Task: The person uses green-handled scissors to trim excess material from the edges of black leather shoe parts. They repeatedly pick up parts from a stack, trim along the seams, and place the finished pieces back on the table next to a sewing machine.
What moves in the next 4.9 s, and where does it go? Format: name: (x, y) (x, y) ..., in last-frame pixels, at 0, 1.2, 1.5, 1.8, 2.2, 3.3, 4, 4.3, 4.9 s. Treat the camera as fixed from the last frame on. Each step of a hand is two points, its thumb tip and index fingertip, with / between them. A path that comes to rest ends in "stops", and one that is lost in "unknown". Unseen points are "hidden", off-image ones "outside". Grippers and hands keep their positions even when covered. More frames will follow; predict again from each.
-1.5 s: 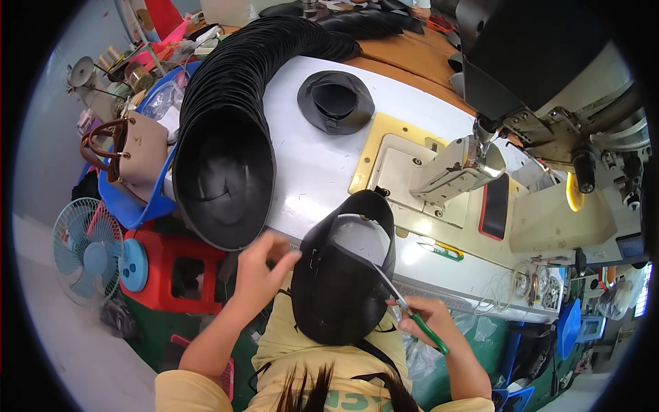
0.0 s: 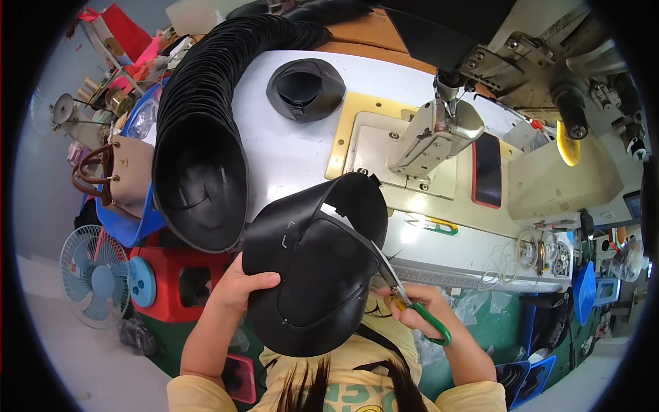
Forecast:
green-handled scissors: (402, 296) (403, 306) (402, 303) (397, 300) (389, 304) (400, 318) (398, 328) (392, 329) (391, 336)
black leather shoe upper: (312, 268) (306, 265) (311, 263) (315, 259) (302, 269) (302, 283) (302, 299) (306, 297) (309, 309)
left hand: (279, 280)/(280, 239) (272, 281)/(279, 240) (278, 286)/(288, 247) (279, 294)/(291, 255) (282, 249)/(301, 224) (307, 271)/(324, 254) (322, 290)/(341, 285) (333, 292)/(349, 287) (326, 317)/(328, 305)
right hand: (395, 318)/(379, 293) (391, 334)/(384, 302) (388, 332)/(382, 300) (385, 331)/(377, 297) (380, 335)/(373, 306) (400, 354)/(393, 315) (401, 362)/(390, 324) (397, 361)/(389, 326) (395, 365)/(386, 329)

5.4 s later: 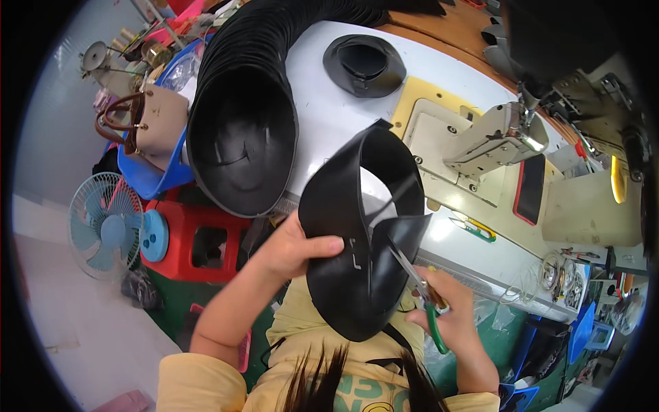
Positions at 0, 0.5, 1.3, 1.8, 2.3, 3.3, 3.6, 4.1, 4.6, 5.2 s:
green-handled scissors: (423, 288) (408, 285) (421, 290) (425, 289) (430, 290) (504, 249) (440, 270) (415, 244) (454, 237) (438, 243)
black leather shoe upper: (358, 237) (358, 236) (359, 232) (369, 234) (376, 237) (234, 218) (244, 155) (245, 147) stops
black leather shoe upper: (364, 65) (364, 65) (364, 65) (364, 65) (364, 65) (364, 65) (364, 65) (364, 65) (408, 145) (370, 213)
left hand: (340, 245)/(353, 202) (351, 251)/(362, 214) (370, 258)/(377, 228) (384, 271)/(395, 236) (392, 279)/(407, 245) (277, 254)/(261, 185) (289, 95)/(259, 105) (365, 104)/(368, 86) (390, 231)/(393, 229) (362, 245)/(369, 207)
right hand: (400, 325)/(415, 271) (387, 316)/(401, 266) (395, 324)/(417, 274) (393, 322)/(428, 269) (394, 321)/(430, 270) (464, 261)/(480, 231) (420, 279)/(434, 245) (403, 260)/(415, 229) (417, 247)/(445, 218) (421, 263)/(437, 237)

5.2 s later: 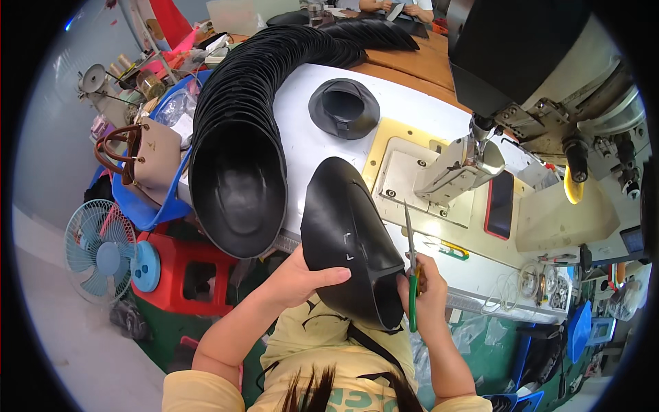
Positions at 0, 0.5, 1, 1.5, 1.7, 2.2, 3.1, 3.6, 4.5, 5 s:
green-handled scissors: (413, 264) (413, 318) (407, 317) (405, 318) (408, 317) (410, 321) (389, 329) (401, 329) (402, 296) (406, 300)
black leather shoe upper: (350, 242) (356, 238) (358, 249) (354, 253) (358, 250) (357, 255) (332, 282) (302, 301) (360, 281) (357, 288)
left hand: (343, 268)/(348, 236) (359, 266)/(361, 240) (370, 265)/(368, 246) (365, 267)/(365, 248) (371, 278)/(373, 256) (372, 292)/(378, 270) (310, 293)/(308, 263) (340, 314)/(355, 298) (381, 257)/(366, 251) (384, 262)/(366, 252)
right hand: (399, 282)/(411, 259) (397, 348)/(409, 309) (397, 345)/(392, 311) (391, 342)/(391, 311) (393, 344)/(394, 308) (403, 353)/(391, 319) (389, 347)/(391, 316) (417, 340)/(414, 310) (385, 325)/(387, 279) (393, 330)/(387, 290)

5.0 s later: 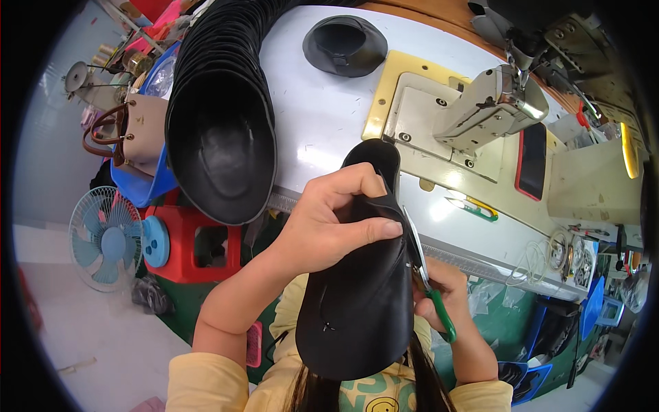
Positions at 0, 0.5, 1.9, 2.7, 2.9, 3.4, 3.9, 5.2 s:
green-handled scissors: (423, 275) (426, 275) (425, 286) (424, 292) (426, 295) (425, 296) (427, 298) (419, 299)
black leather shoe upper: (357, 268) (354, 264) (341, 241) (328, 239) (330, 239) (322, 236) (328, 238) (334, 230)
left hand: (396, 229)/(371, 217) (391, 232)/(377, 217) (288, 250)/(301, 223) (280, 252)/(280, 207) (278, 252)/(281, 207) (273, 249)/(278, 204) (283, 252)/(290, 213) (287, 214)/(314, 189)
right hand: (405, 315)/(401, 260) (409, 317)/(410, 260) (415, 319)/(403, 282) (417, 322)/(403, 285) (415, 325)/(401, 289) (415, 327)/(406, 293) (413, 326)/(407, 289) (407, 332)/(399, 295)

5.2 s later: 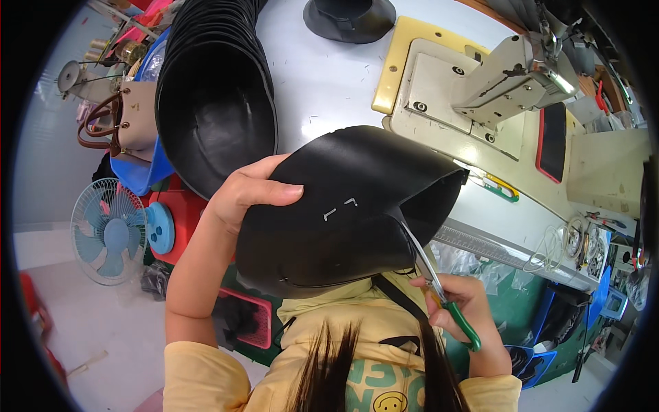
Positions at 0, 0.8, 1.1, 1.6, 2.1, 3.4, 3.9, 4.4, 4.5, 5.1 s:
green-handled scissors: (438, 288) (435, 293) (443, 293) (435, 304) (437, 309) (429, 311) (421, 311) (453, 273) (435, 255) (426, 259)
black leather shoe upper: (345, 211) (354, 214) (348, 220) (348, 242) (353, 248) (340, 253) (338, 259) (344, 178) (359, 190) (361, 196)
left hand: (290, 194)/(322, 164) (304, 205)/(334, 168) (306, 208)/(333, 172) (345, 233)/(368, 217) (362, 235)/(385, 220) (380, 257)/(391, 254) (377, 275)/(374, 275) (317, 192)/(333, 133) (332, 208)/(342, 151) (358, 233)/(366, 189)
right hand: (423, 325)/(415, 283) (434, 327)/(411, 293) (429, 331)/(424, 291) (430, 344)/(428, 302) (447, 340)/(422, 315) (424, 347)/(425, 310) (418, 349)/(423, 312) (423, 317)/(442, 252) (407, 298)/(430, 232) (399, 298)/(421, 238)

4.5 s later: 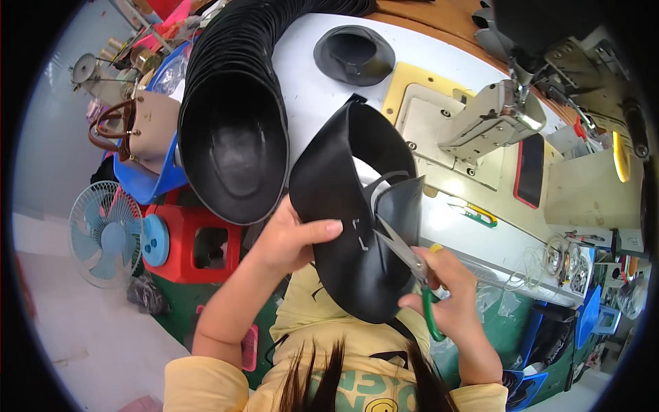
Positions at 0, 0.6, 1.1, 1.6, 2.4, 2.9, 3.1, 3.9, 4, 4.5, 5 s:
green-handled scissors: (420, 270) (413, 274) (420, 280) (423, 283) (476, 273) (443, 268) (472, 253) (458, 244) (451, 253) (441, 251) (443, 257)
black leather shoe upper: (357, 214) (360, 219) (368, 225) (362, 224) (375, 227) (372, 267) (370, 279) (229, 173) (228, 152) (247, 150) (247, 150)
left hand: (337, 227)/(345, 182) (355, 249)/(363, 214) (360, 249)/(371, 211) (364, 249)/(374, 212) (359, 257)/(371, 218) (355, 284)/(379, 246) (354, 301)/(377, 260) (264, 114)/(235, 107) (276, 84)/(245, 86) (226, 143)/(236, 119) (249, 139)/(261, 133)
right hand: (396, 308)/(416, 251) (389, 309)/(408, 256) (395, 313)/(420, 261) (392, 316)/(421, 263) (431, 295)/(463, 251) (418, 284)/(428, 244) (436, 272)/(447, 239) (431, 267)/(440, 235) (427, 273)/(436, 241) (422, 268)/(429, 240) (423, 271)/(431, 242)

